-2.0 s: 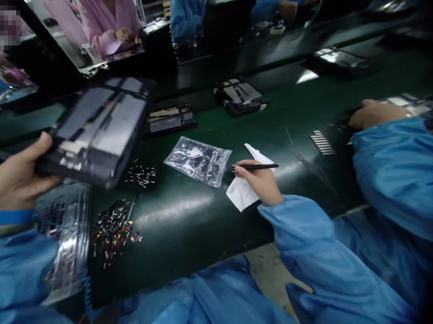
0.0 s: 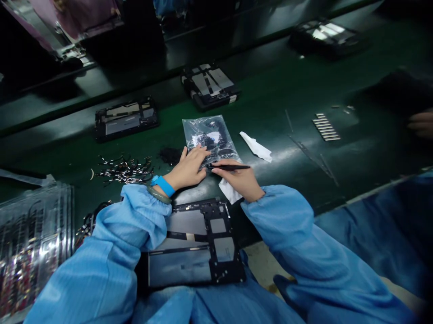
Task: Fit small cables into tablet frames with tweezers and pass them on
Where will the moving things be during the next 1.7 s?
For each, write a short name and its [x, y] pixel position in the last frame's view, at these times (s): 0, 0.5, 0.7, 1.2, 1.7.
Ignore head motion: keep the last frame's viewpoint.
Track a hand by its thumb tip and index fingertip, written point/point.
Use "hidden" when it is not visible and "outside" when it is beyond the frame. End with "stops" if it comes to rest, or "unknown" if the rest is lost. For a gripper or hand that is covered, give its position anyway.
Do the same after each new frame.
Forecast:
black tweezers: [228, 167] [236, 178] [223, 188] [204, 194] [191, 204]
left hand: [203, 169]/[210, 155] [212, 199]/[209, 192] [205, 215]/[202, 212] [134, 208]/[135, 184] [74, 233]/[76, 223]
right hand: [213, 170]/[213, 166] [217, 179]/[218, 180] [208, 188]/[209, 191] [182, 199]/[188, 200] [177, 207]/[181, 210]

